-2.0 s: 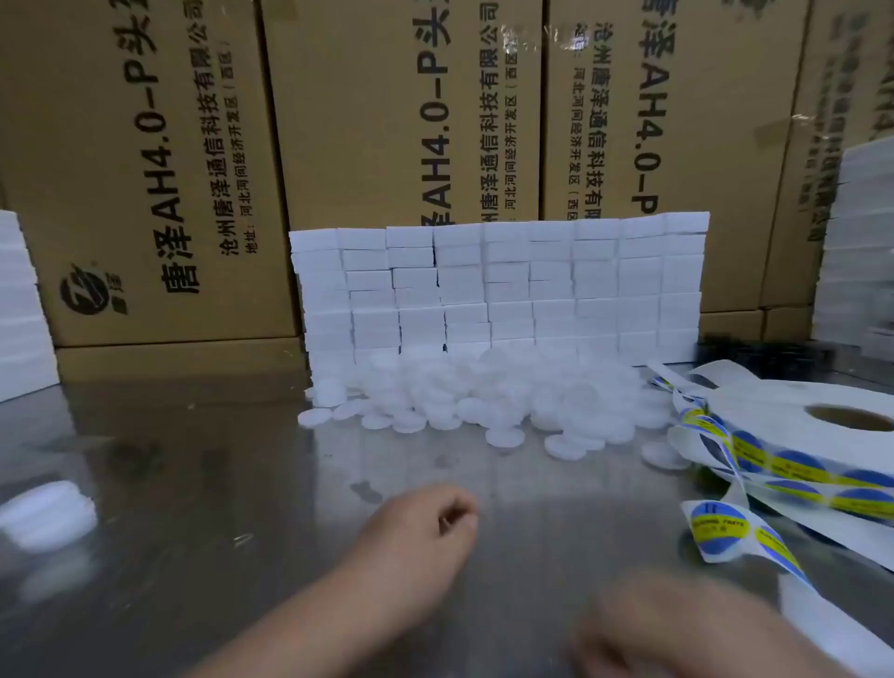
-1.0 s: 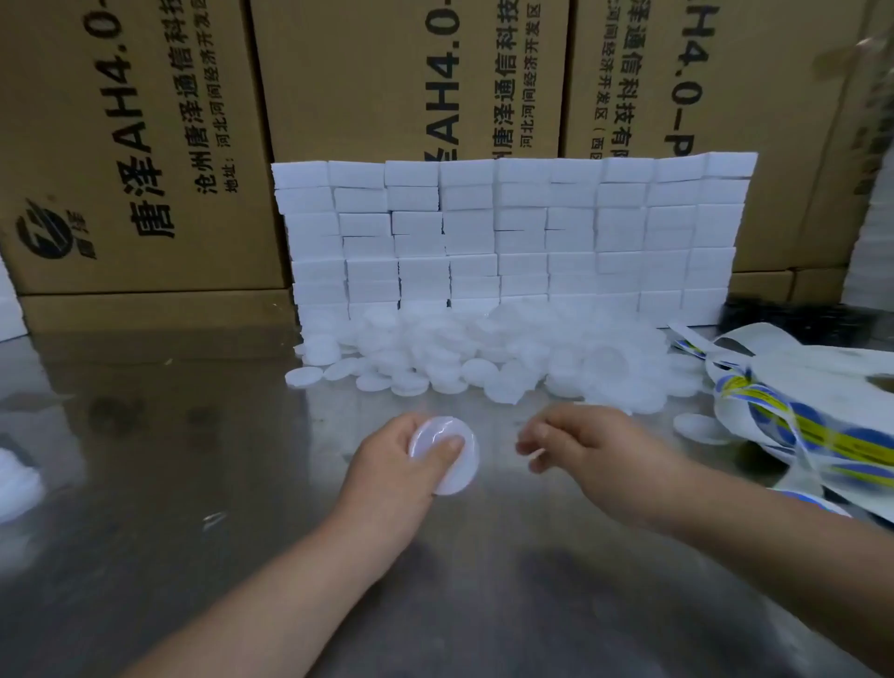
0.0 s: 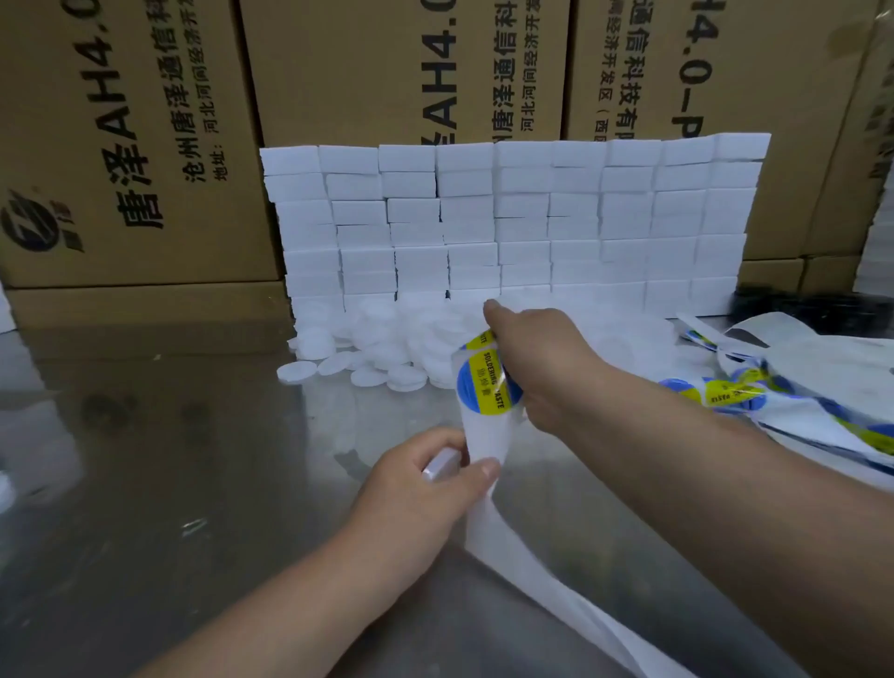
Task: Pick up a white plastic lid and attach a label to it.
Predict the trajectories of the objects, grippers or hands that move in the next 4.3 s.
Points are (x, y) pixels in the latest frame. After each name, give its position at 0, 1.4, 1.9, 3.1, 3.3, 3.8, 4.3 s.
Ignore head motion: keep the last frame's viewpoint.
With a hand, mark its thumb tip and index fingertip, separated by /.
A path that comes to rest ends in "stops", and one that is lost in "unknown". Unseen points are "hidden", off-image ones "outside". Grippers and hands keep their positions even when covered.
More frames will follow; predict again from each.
white plastic lid: (441, 464) (472, 465) (409, 419) (435, 424) (405, 413) (457, 422) (463, 428)
round blue and yellow label: (487, 383) (502, 455) (459, 433) (513, 416) (533, 391) (491, 430) (483, 436)
white backing strip of labels: (487, 426) (520, 478) (515, 472) (565, 497) (576, 487) (563, 523) (559, 527)
left hand: (505, 452)/(504, 444) (528, 464)/(527, 441) (441, 403)/(450, 406) (509, 445)/(468, 411) (424, 403)/(440, 393) (435, 387)/(466, 371) (447, 395)/(476, 380)
right hand: (479, 298)/(492, 336) (518, 475)/(495, 463) (528, 468)/(516, 479) (532, 417)/(542, 457) (552, 399)/(562, 442) (522, 445)/(530, 483) (489, 458)/(507, 482)

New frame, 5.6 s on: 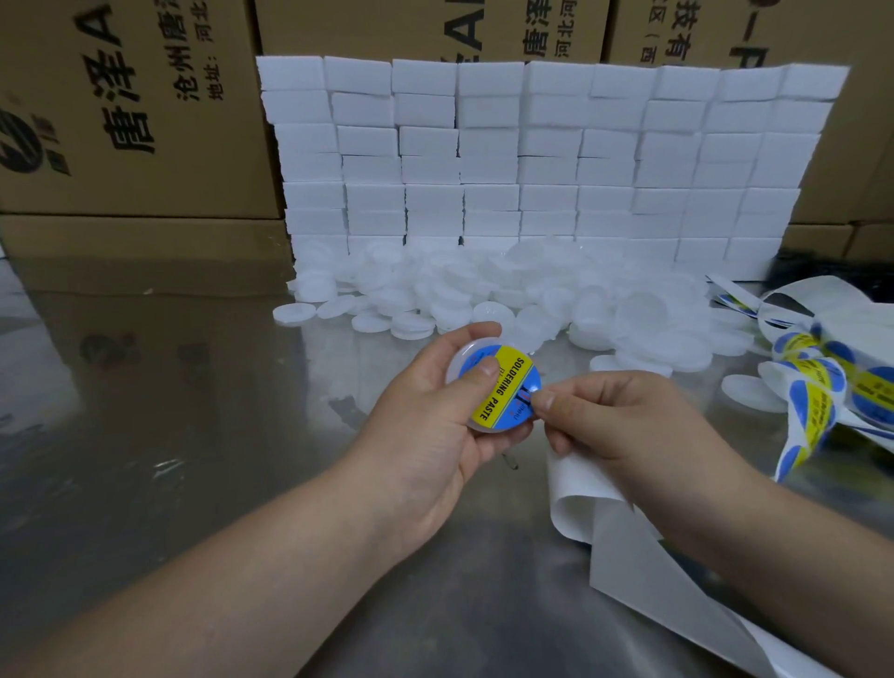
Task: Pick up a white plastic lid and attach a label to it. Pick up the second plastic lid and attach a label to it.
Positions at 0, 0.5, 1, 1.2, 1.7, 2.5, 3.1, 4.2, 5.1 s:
white plastic lid: (487, 383) (489, 386) (500, 385) (507, 379) (503, 398) (467, 458) stops
round blue and yellow label: (499, 387) (498, 388) (506, 390) (509, 382) (503, 397) (470, 452) stops
round blue and yellow label: hidden hidden hidden hidden hidden hidden (524, 351) (525, 400) (538, 367)
white backing strip of labels: (591, 496) (588, 498) (584, 497) (586, 495) (581, 496) (552, 395) (508, 403) (526, 437) (540, 416)
left hand: (502, 354)/(512, 324) (505, 359)/(515, 327) (529, 364)/(550, 329) (534, 364)/(559, 319) (497, 341)/(527, 346) (512, 341)/(548, 386) (497, 358)/(540, 352) (547, 377)/(533, 403) (445, 310)/(475, 303)
right hand: (520, 389)/(553, 454) (520, 391)/(553, 454) (512, 392)/(545, 450) (508, 395)/(548, 438) (502, 398)/(511, 428) (546, 390)/(569, 331) (548, 417)/(556, 437) (561, 355)/(550, 405) (530, 379)/(510, 372)

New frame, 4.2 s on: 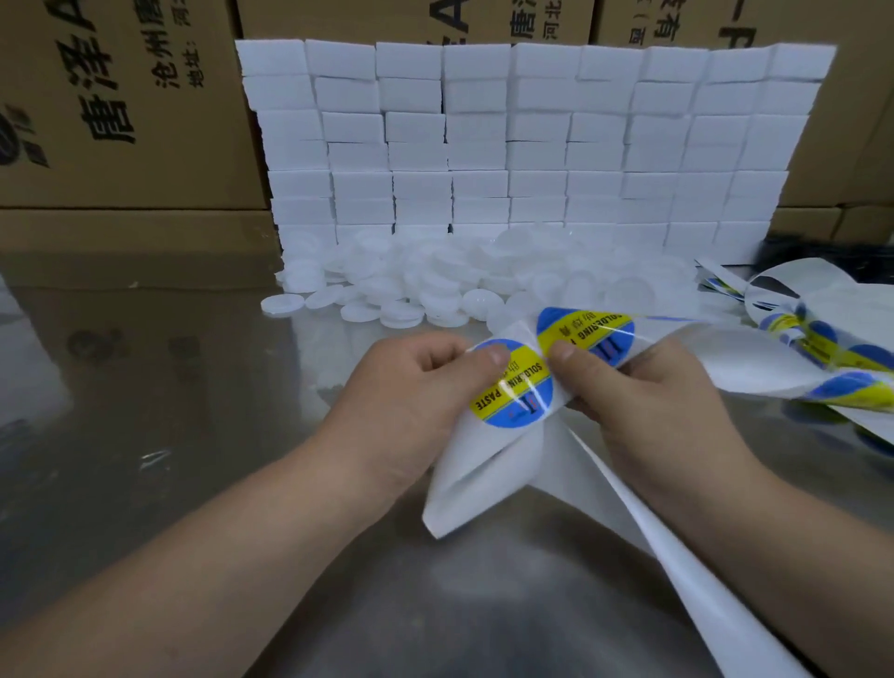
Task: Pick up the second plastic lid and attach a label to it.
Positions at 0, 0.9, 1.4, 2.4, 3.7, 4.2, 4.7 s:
white plastic lid: hidden hidden hidden (473, 375) (474, 395) (468, 395) hidden
round blue and yellow label: (508, 383) (523, 351) (516, 364) (523, 359) (507, 380) (511, 384) (437, 320)
white backing strip of labels: (510, 419) (525, 400) (520, 411) (520, 426) (535, 451) (534, 459) (555, 396)
left hand: (530, 360)/(516, 386) (432, 297)/(462, 290) (503, 326)/(501, 330) (502, 354)/(509, 337) (531, 395)/(519, 362) (526, 390)/(530, 390) (410, 293)/(413, 352)
right hand: (544, 338)/(533, 387) (516, 364)/(495, 357) (508, 378)/(494, 367) (515, 375)/(505, 400) (502, 399)/(505, 409) (520, 419)/(513, 408) (554, 362)/(583, 346)

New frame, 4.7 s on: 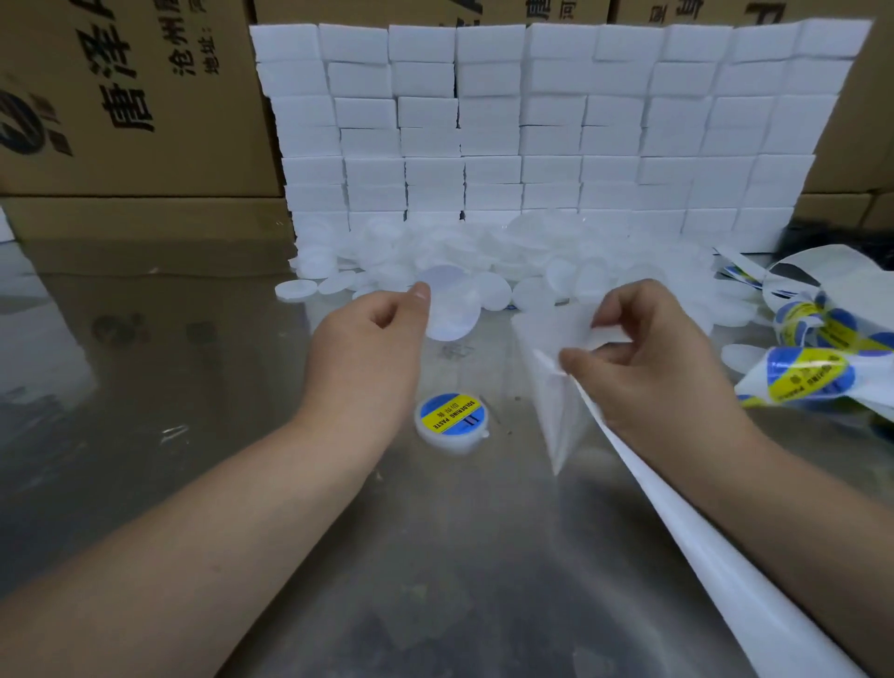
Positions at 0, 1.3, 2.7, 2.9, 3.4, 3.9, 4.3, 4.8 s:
white plastic lid: hidden (411, 297) (467, 353) (468, 353) (470, 354) (465, 349) (482, 356) (497, 373)
round blue and yellow label: (446, 302) (542, 320) (474, 358) (475, 359) (475, 358) (471, 355) (484, 357) (497, 373)
white backing strip of labels: (562, 377) (594, 397) (562, 442) (563, 443) (564, 443) (558, 443) (558, 444) (572, 454)
left hand: (418, 274)/(421, 333) (425, 300)/(449, 282) (494, 327)/(511, 302) (503, 339)/(512, 301) (506, 333)/(513, 301) (497, 326)/(509, 295) (497, 310)/(502, 312) (505, 315)/(521, 340)
right hand: (561, 344)/(590, 327) (554, 322)/(549, 334) (532, 390)/(489, 374) (524, 393)/(493, 376) (510, 401)/(493, 380) (514, 389)/(495, 372) (522, 353)/(517, 402) (514, 355)/(516, 405)

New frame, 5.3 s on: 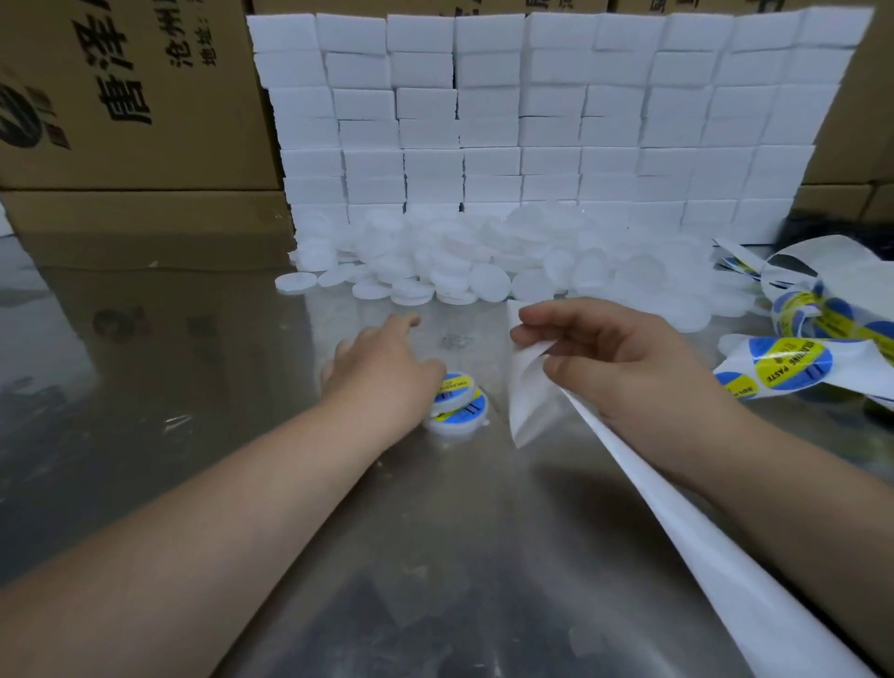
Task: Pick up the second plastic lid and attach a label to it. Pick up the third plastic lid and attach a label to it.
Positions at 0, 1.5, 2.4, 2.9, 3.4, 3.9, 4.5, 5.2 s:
white plastic lid: hidden hidden hidden hidden hidden (487, 211) (506, 306) (429, 299)
round blue and yellow label: hidden (594, 324) (579, 323) (576, 316) (591, 316) (577, 294) (538, 319) (535, 330)
white backing strip of labels: (539, 382) (557, 395) (559, 378) (541, 367) (554, 367) (553, 361) (535, 399) (537, 401)
left hand: (429, 348)/(417, 306) (520, 395)/(553, 391) (444, 286)/(450, 263) (445, 276)/(450, 254) (443, 234)/(444, 236) (469, 206)/(496, 145) (535, 335)/(541, 321) (444, 262)/(469, 297)
right hand: (539, 359)/(514, 321) (566, 322)/(558, 309) (582, 357)/(554, 335) (536, 360)/(532, 343) (582, 347)/(572, 331) (570, 304)/(572, 340) (532, 334)/(520, 355) (534, 340)/(522, 365)

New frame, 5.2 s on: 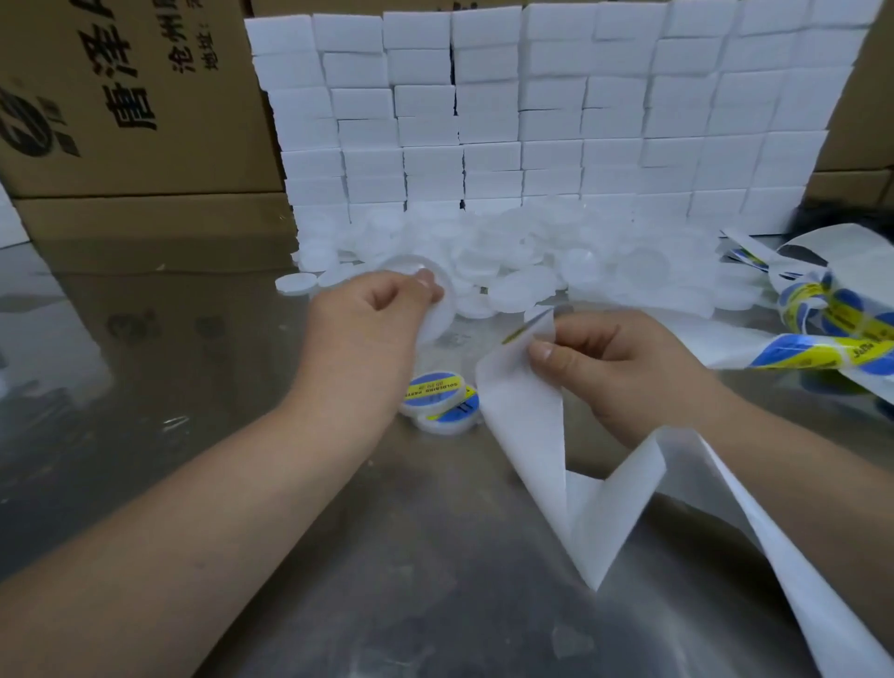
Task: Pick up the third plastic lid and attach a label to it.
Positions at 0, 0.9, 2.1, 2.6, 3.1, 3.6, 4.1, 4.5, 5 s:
white plastic lid: (416, 298) (363, 271) (452, 310) (427, 297) (445, 316) (452, 309) (453, 314) (463, 320) (468, 321)
round blue and yellow label: (525, 327) (420, 278) (511, 308) (560, 279) (503, 316) (513, 302) (489, 317) (480, 323) (473, 324)
white backing strip of labels: (528, 398) (529, 394) (581, 390) (600, 385) (578, 410) (579, 403) (564, 410) (558, 415) (555, 419)
left hand: (431, 261)/(455, 295) (398, 263)/(407, 312) (484, 307)/(500, 295) (477, 334)/(464, 264) (429, 318)/(463, 284) (441, 295)/(472, 294) (445, 306)/(460, 255) (440, 284)/(474, 261) (465, 292)/(473, 252)
right hand: (523, 338)/(512, 363) (521, 342)/(516, 332) (540, 294)/(537, 332) (572, 287)/(571, 296) (522, 329)/(523, 332) (538, 324)/(542, 329) (542, 350)/(518, 347) (536, 360)/(502, 349) (531, 367)/(493, 350)

